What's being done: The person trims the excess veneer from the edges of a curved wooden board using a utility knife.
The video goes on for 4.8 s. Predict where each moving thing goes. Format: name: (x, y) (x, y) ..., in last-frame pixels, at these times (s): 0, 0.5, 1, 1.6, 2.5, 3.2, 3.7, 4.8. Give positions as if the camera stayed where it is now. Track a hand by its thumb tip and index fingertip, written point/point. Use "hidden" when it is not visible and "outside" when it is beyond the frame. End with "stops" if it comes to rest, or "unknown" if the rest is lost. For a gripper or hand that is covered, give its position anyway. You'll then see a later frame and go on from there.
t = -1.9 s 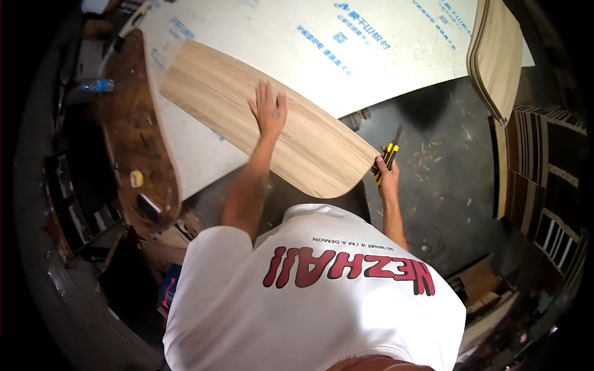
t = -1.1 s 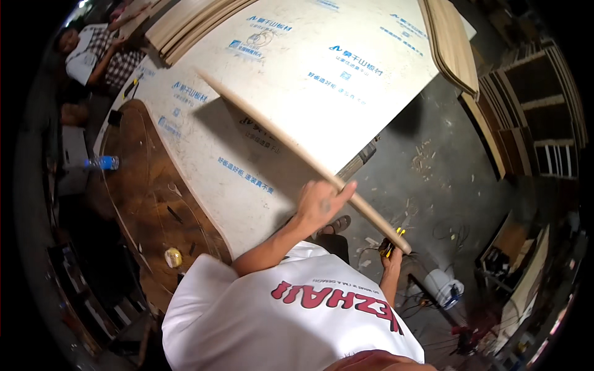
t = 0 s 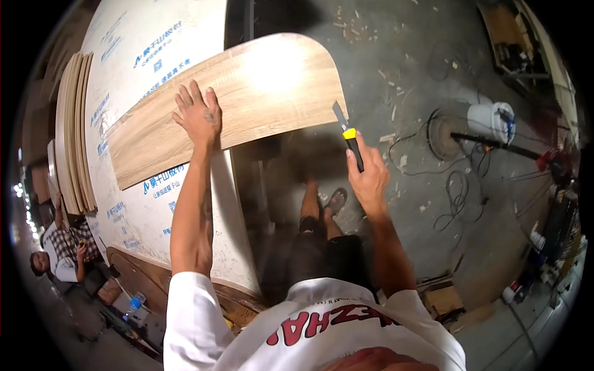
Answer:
curved light wooden board: (227, 102) (242, 93) (240, 99) (238, 99) (234, 100) (220, 103) (194, 117) (175, 129)
yellow and black utility knife: (350, 135) (350, 137) (354, 134) (351, 111) (331, 44) (262, 37) (206, 59) (105, 107)
right hand: (351, 153)/(358, 133) (349, 156)/(357, 137) (356, 152)/(360, 133) (358, 125)/(357, 106) (345, 51)/(329, 36) (278, 34)/(255, 34) (218, 52)/(201, 55) (109, 101)/(108, 98)

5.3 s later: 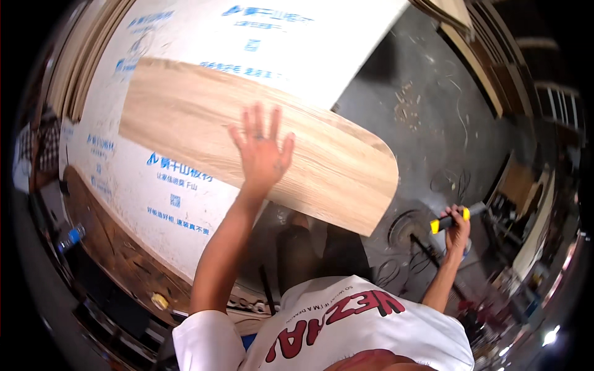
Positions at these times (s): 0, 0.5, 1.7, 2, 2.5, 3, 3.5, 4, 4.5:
curved light wooden board: (255, 134) (277, 146) (293, 149) (295, 151) (287, 153) (295, 151) (294, 150) (295, 145) (286, 146)
yellow and black utility knife: (457, 217) hidden hidden (391, 241) (401, 99) (403, 97) (410, 209) hidden hidden
left hand: (287, 134)/(272, 107) (274, 121)/(250, 97) (275, 115)/(250, 90) (277, 115)/(253, 90) (275, 119)/(250, 95) (273, 119)/(251, 95) (274, 116)/(252, 92) (277, 115)/(255, 89) (266, 123)/(244, 99)
right hand: (456, 205)/(458, 200) (362, 107)/(350, 98) (397, 188)/(387, 177) (370, 236)/(365, 227) (373, 116)/(354, 112) (374, 124)/(357, 126) (383, 212)/(378, 205) (395, 179)/(394, 164) (358, 250)/(355, 242)

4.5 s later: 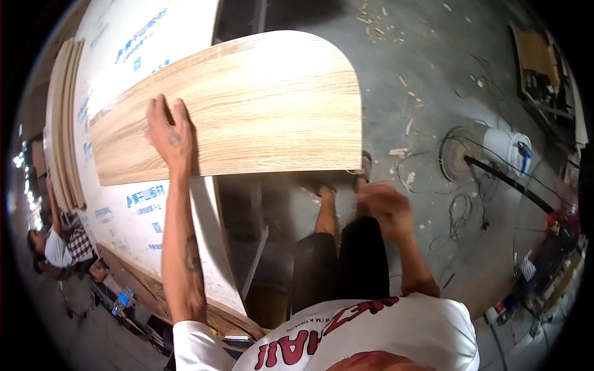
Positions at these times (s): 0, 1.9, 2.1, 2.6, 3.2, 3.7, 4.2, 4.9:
curved light wooden board: (227, 113) (214, 64) (213, 64) (213, 63) (213, 82) (225, 108) (206, 88) (211, 62)
left hand: (182, 103)/(162, 97) (181, 75)/(162, 66) unknown
right hand: (377, 193)/(365, 184) outside outside outside outside (275, 162)/(254, 154) (315, 118)/(300, 107) outside

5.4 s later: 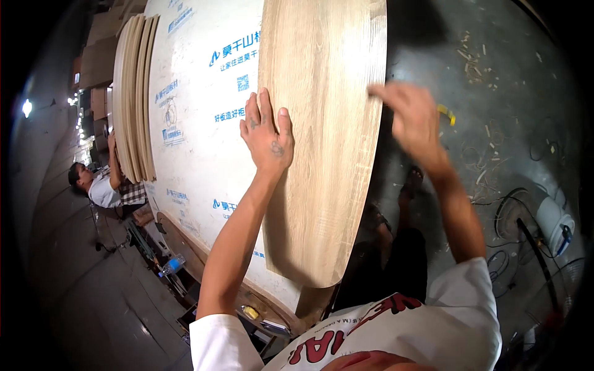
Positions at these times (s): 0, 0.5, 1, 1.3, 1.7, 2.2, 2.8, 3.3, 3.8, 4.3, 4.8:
curved light wooden board: (320, 116) (316, 120) (321, 118) (323, 116) (325, 129) (326, 134) (293, 128) (233, 111) (258, 106) (249, 121) (77, 152)
yellow and black utility knife: (445, 113) hidden hidden hidden hidden (406, 291) (461, 274) (516, 200) (496, 79) outside outside
left hand: (285, 112)/(263, 92) (284, 106)/(264, 91) (284, 110)/(265, 96) (284, 111)/(265, 96) (289, 109)/(268, 94) (381, 196)/(360, 158) (311, 226)/(298, 194) (209, 243)/(199, 238) (223, 246)/(211, 252) (206, 58)/(203, 65) (62, 280)/(70, 271)
right hand: (399, 101)/(373, 91) (362, 281)/(345, 279) outside outside (401, 68)/(388, 54) (420, 278)/(428, 267) (475, 259)/(473, 257) (511, 175)/(510, 175) (483, 58)/(483, 60) outside outside

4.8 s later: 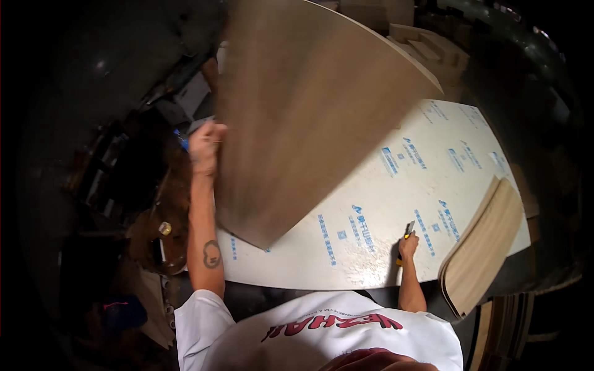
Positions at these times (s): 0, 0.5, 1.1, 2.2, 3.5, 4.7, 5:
curved light wooden board: (302, 111) (250, 233) (321, 185) (327, 103) stops
yellow and black utility knife: (406, 239) (405, 237) (405, 237) (405, 237) (451, 303) (486, 283) (491, 245)
curved light wooden board: (484, 243) (484, 243) (484, 243) (484, 243) (484, 243) (464, 251) (434, 271)
left hand: (214, 132)/(218, 134) (172, 163)/(179, 149) (304, 243)/(295, 237) (332, 224)/(312, 221) (406, 276)/(405, 277) (366, 297)/(366, 295) (321, 309)/(321, 314)
right hand: (401, 238)/(408, 233) (331, 260)/(308, 258) (346, 206)/(338, 202) (374, 231)/(379, 228) (437, 314)/(438, 306) (473, 282)/(472, 283) (486, 252)/(487, 249)

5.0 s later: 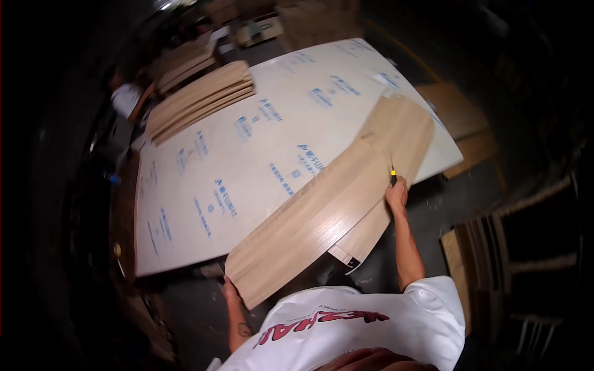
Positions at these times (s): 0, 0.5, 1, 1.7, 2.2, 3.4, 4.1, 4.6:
yellow and black utility knife: (393, 173) (392, 163) (355, 273) (308, 282) hidden (241, 295) (238, 298) (243, 311)
curved light wooden board: (316, 218) (290, 239) (231, 256) (211, 246) stops
left hand: (223, 274)/(231, 279) (205, 280)/(217, 288) (152, 221)/(162, 223) (156, 232)/(162, 226) (156, 232)/(163, 226) (235, 224)/(233, 211) stops
right hand: (391, 183)/(393, 179) (390, 170)/(395, 174) (378, 286)/(381, 276) (300, 277)/(298, 271) (282, 267)/(278, 264) (247, 302)/(252, 305) (242, 307)/(247, 310) (248, 319)/(254, 320)

